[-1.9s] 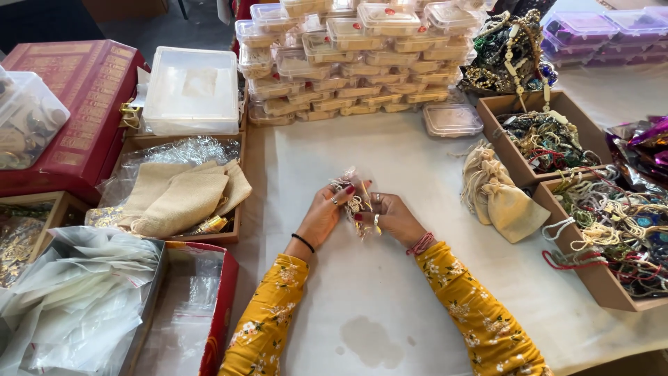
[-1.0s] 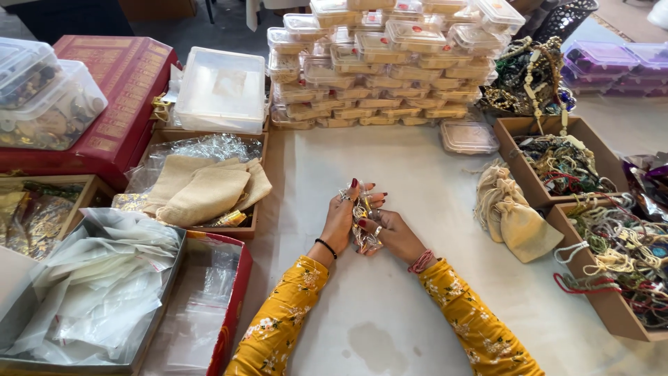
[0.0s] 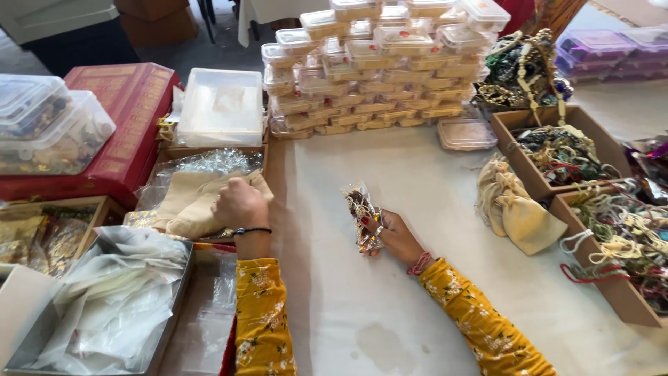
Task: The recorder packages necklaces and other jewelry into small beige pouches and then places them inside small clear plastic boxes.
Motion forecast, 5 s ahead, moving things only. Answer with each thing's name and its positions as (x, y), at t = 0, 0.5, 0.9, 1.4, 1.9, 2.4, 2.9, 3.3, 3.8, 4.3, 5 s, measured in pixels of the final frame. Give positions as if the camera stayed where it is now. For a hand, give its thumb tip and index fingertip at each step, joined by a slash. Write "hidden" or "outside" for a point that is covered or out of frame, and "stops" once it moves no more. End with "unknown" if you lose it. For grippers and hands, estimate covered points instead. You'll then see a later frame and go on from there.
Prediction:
necklace in clear plastic packet: (363, 217) (368, 216) (376, 210) (406, 196) (402, 199) (401, 205) (385, 226) (382, 230) (386, 231) (386, 232) (383, 220)
beige drawstring pouch: (207, 207) (211, 206) (279, 122) (367, 195) (342, 205) (346, 198) (340, 195) (343, 196) (346, 192) (345, 191) (331, 203)
left hand: (250, 192)/(245, 192) (251, 191)/(241, 190) (265, 145)/(267, 129) (340, 172)/(340, 162) (367, 240)/(349, 228) (363, 220)/(366, 218) (365, 207)/(363, 207) (359, 200)/(355, 198) (371, 211)/(372, 206) (370, 215)/(373, 204) (363, 203)/(365, 192)
right hand: (365, 220)/(361, 227) (369, 217)/(365, 225) (380, 210)/(372, 215) (413, 196)/(401, 192) (409, 201)/(404, 192) (408, 198)/(399, 196) (388, 216)/(378, 210) (381, 224)/(374, 219) (384, 217)/(380, 214) (385, 210)/(379, 208) (382, 218)/(369, 200)

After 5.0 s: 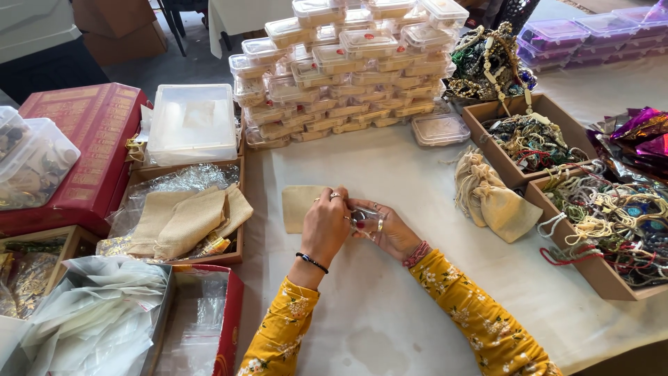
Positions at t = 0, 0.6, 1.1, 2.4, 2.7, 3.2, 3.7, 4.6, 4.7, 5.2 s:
beige drawstring pouch: (310, 209) (301, 218) (318, 198) (327, 229) (314, 240) (340, 242) (348, 268) (349, 245) (348, 241) (346, 236)
left hand: (342, 205)/(343, 194) (349, 217)/(353, 192) (353, 221)/(357, 198) (379, 235)/(382, 212) (369, 223)/(371, 207) (353, 233)/(341, 237) (371, 251)/(365, 242) (343, 208)/(353, 220) (335, 202)/(353, 206) (317, 196)/(342, 190)
right hand: (363, 218)/(349, 201) (357, 229)/(349, 232) (359, 217)/(346, 209) (364, 222)/(365, 219) (363, 233)/(362, 233) (371, 221)/(358, 212) (371, 238)/(369, 233) (365, 218)/(358, 211) (370, 220)/(363, 207) (373, 216)/(369, 209)

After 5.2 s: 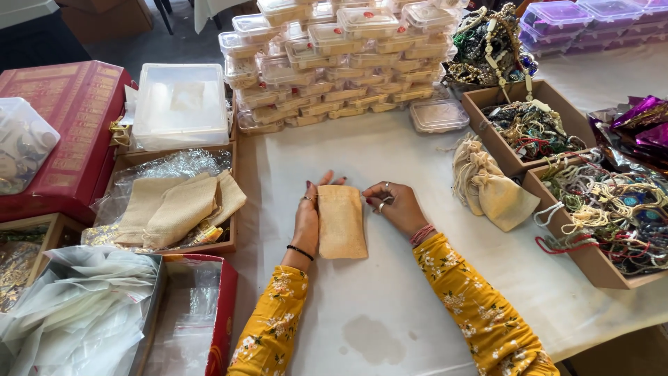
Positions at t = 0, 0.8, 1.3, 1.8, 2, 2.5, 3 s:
beige drawstring pouch: (341, 221) (346, 216) (391, 178) (402, 181) (402, 173) (391, 171) (395, 172)
left hand: (312, 182)/(338, 175) (294, 178)/(317, 171) (308, 180)/(326, 173) (349, 186)/(349, 179) (384, 239)/(378, 203) outside outside
right hand: (369, 201)/(364, 194) (367, 201)/(365, 190) (395, 178)/(407, 163) (406, 174)/(410, 160) (401, 168)/(405, 159) (391, 167)/(398, 159) (394, 169)/(402, 162)

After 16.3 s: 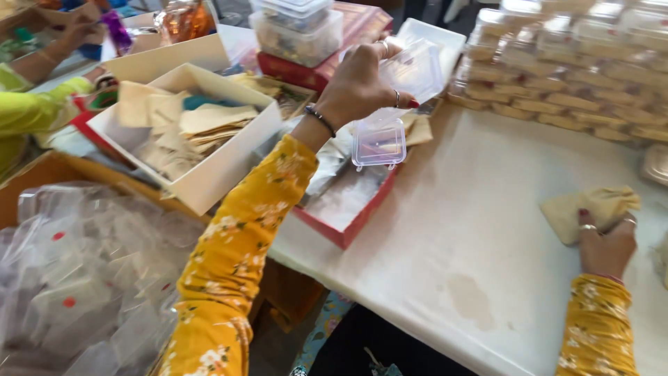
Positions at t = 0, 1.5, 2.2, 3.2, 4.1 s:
beige drawstring pouch: (584, 212) (580, 214) (566, 196) (571, 197) (559, 205)
small clear plastic box: (409, 75) (486, 203) (479, 182) (502, 215) (491, 199)
bunch of open clear plastic boxes: (388, 117) (387, 100) stops
left hand: (411, 102)/(397, 53) (503, 223)/(480, 169) (460, 169)/(489, 182) (479, 204)/(485, 167) (471, 207)/(471, 171)
right hand: (586, 216)/(612, 215) (584, 215)/(607, 203) (553, 202)/(606, 177) (549, 200)/(549, 200) (559, 214)/(586, 206)

